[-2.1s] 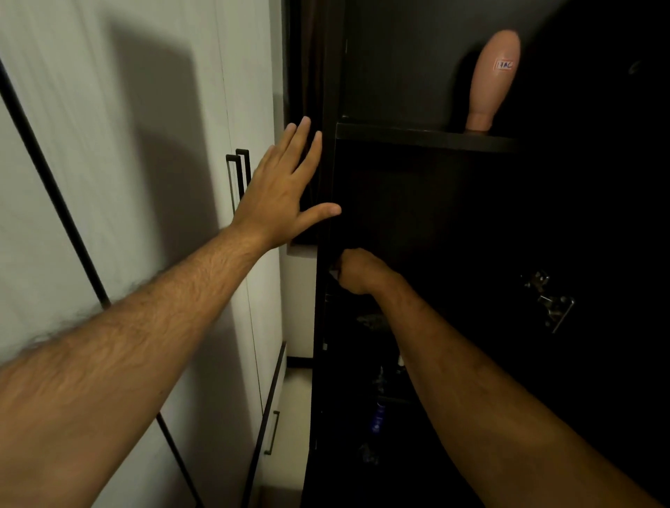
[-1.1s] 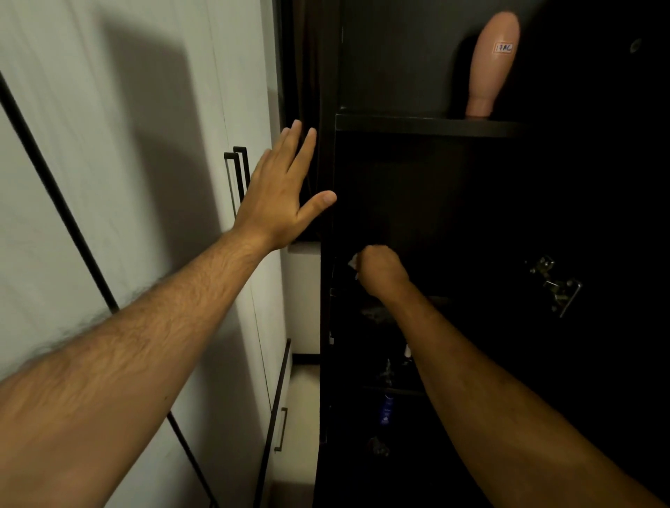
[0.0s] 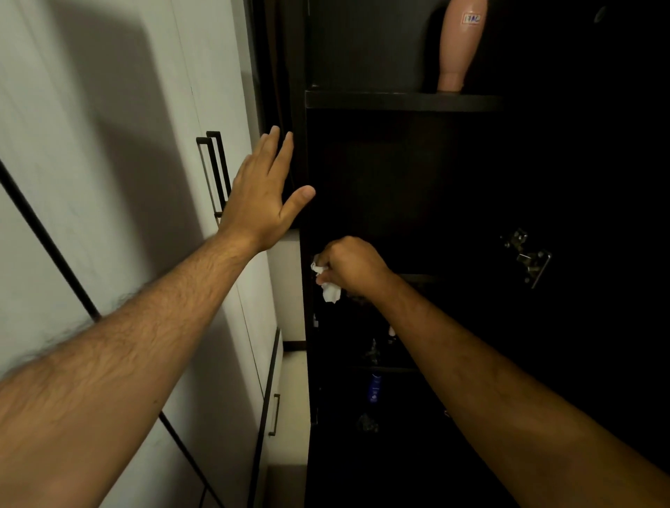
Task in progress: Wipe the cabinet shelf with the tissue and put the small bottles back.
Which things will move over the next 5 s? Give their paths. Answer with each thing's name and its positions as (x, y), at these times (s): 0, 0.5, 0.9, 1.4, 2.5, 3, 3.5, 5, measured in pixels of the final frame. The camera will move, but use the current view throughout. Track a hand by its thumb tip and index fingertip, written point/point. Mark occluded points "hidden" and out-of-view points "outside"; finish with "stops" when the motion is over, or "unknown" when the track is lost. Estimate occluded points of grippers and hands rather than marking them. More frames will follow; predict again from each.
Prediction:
white tissue: (328, 286) (403, 285) (470, 288) hidden (316, 259) (311, 146) (315, 139) (387, 246)
left hand: (314, 182)/(288, 133) (313, 189)/(288, 141) (317, 191)/(285, 139) (315, 192)/(287, 143) (278, 124)/(262, 97) (270, 102)/(253, 83) (265, 103)/(246, 81) (291, 195)/(283, 169)
right hand: (315, 276)/(314, 261) (393, 282)/(398, 274) (469, 293)/(470, 279) (507, 265)/(502, 261) (320, 246)/(315, 247) (313, 138)/(312, 126) (317, 156)/(310, 132) (379, 259)/(375, 264)

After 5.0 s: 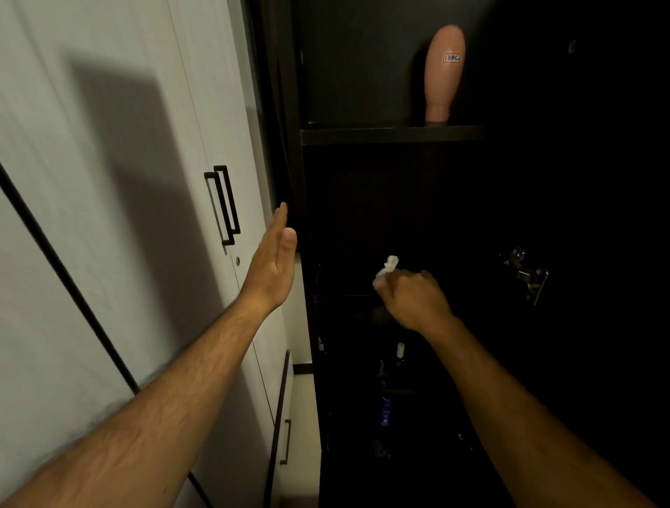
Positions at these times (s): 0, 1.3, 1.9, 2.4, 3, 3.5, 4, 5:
white tissue: (387, 268) (458, 439) outside outside outside outside outside (528, 491)
left hand: (288, 227)/(283, 201) (346, 384)/(324, 341) outside outside outside outside outside outside/(515, 493)
right hand: (380, 282)/(377, 286) (476, 453)/(472, 466) outside outside outside outside outside (551, 490)/(539, 481)

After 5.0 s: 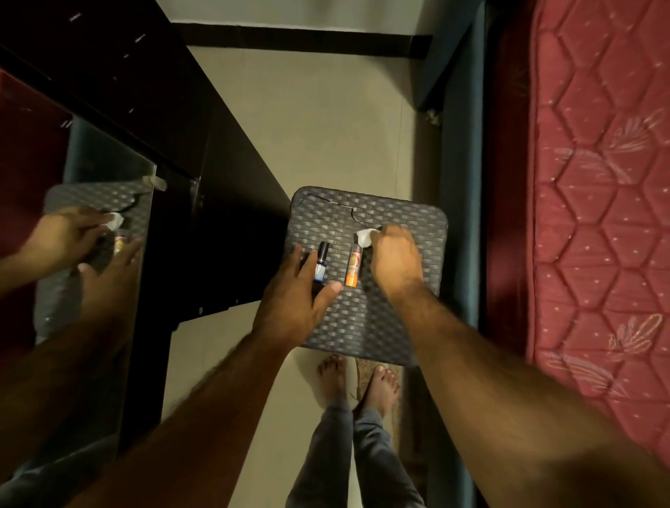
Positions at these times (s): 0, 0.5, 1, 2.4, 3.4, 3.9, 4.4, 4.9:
small dark bottle with blue-white label: (320, 263) (317, 261) (322, 256) outside hidden hidden hidden hidden
slim orange bottle: (354, 265) (354, 265) (353, 263) outside hidden hidden hidden hidden
left hand: (335, 279)/(311, 245) (323, 266)/(312, 249) (327, 264)/(314, 257) outside unknown
right hand: (382, 246)/(376, 232) (370, 250)/(381, 236) (347, 257)/(362, 269) outside unknown

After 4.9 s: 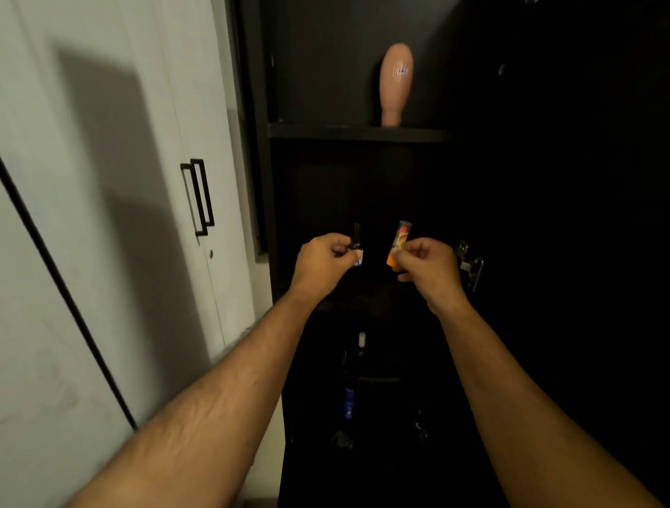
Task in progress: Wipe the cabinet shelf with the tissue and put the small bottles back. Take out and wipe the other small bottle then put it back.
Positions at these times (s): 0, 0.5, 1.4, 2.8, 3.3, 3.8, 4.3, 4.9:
small dark bottle with blue-white label: (357, 249) (351, 231) (347, 249) (345, 247) (345, 247) (345, 247) (345, 247) hidden
slim orange bottle: (399, 243) (388, 221) (381, 241) (383, 244) (383, 244) (383, 244) (383, 244) hidden
left hand: (362, 251)/(352, 238) (354, 236)/(352, 232) (350, 254)/(341, 257) (350, 250)/(343, 241) (361, 347)/(342, 303) outside/(345, 451) outside outside
right hand: (393, 249)/(395, 252) (385, 228)/(391, 233) (380, 249)/(384, 252) (394, 245)/(408, 234) (397, 323)/(416, 308) outside/(418, 471) outside outside

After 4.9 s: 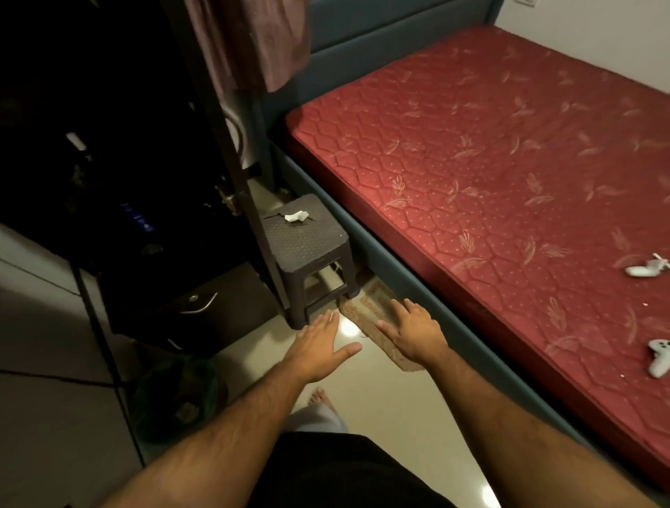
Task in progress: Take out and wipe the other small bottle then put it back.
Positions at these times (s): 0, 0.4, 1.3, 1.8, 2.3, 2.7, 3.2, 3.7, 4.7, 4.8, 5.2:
white tissue: (296, 217) (296, 217) (296, 217) (296, 217) (301, 215) (325, 204) (361, 228) (289, 315) (201, 292) (193, 280) (179, 255)
left hand: (358, 342)/(335, 308) (372, 265)/(351, 243) (312, 207)/(297, 200) (291, 210)/(285, 218) (297, 219)/(296, 218) (321, 210)/(322, 206) (353, 235)/(353, 232) (264, 332)/(262, 329) (162, 294)/(170, 296) (149, 284)/(154, 286) (105, 268)/(113, 269)
right hand: (377, 320)/(393, 300) (400, 264)/(414, 252) (340, 195)/(339, 188) (307, 217)/(304, 210) (309, 213)/(307, 209) (335, 192)/(333, 201) (361, 224)/(363, 223) (294, 311)/(299, 307) (205, 285)/(200, 283) (202, 276)/(190, 271) (183, 247)/(170, 247)

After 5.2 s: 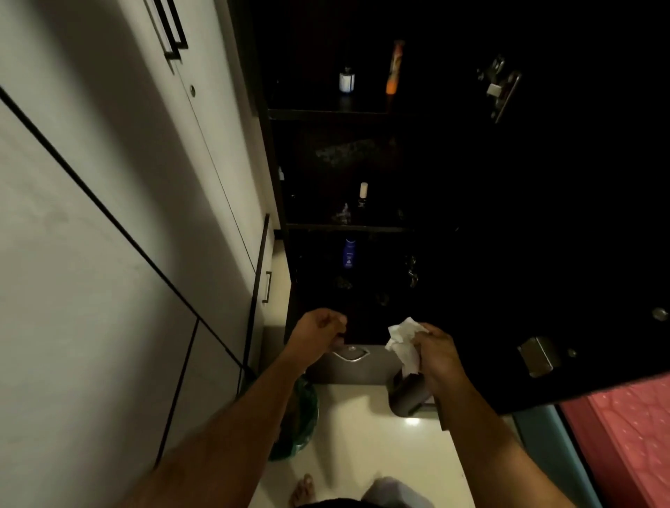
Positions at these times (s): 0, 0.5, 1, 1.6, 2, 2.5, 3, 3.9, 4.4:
white tissue: (404, 342) (399, 251) (380, 213) (380, 217) (393, 281) (421, 435) outside (651, 402) (533, 335)
small dark bottle with white cap: (362, 196) (362, 196) (362, 196) (367, 195) (375, 253) (396, 392) outside (621, 373) (516, 320)
left hand: (342, 320)/(345, 322) (350, 220)/(350, 219) (356, 200)/(358, 198) (359, 205)/(361, 201) (368, 264)/(368, 258) (390, 405)/(393, 400) outside (613, 387)/(610, 372) (511, 329)/(508, 320)
right hand: (410, 336)/(401, 330) (393, 233)/(396, 238) (372, 205)/(377, 196) (370, 205)/(372, 203) (381, 268)/(380, 261) (403, 411)/(403, 402) outside (630, 388)/(627, 382) (521, 325)/(519, 321)

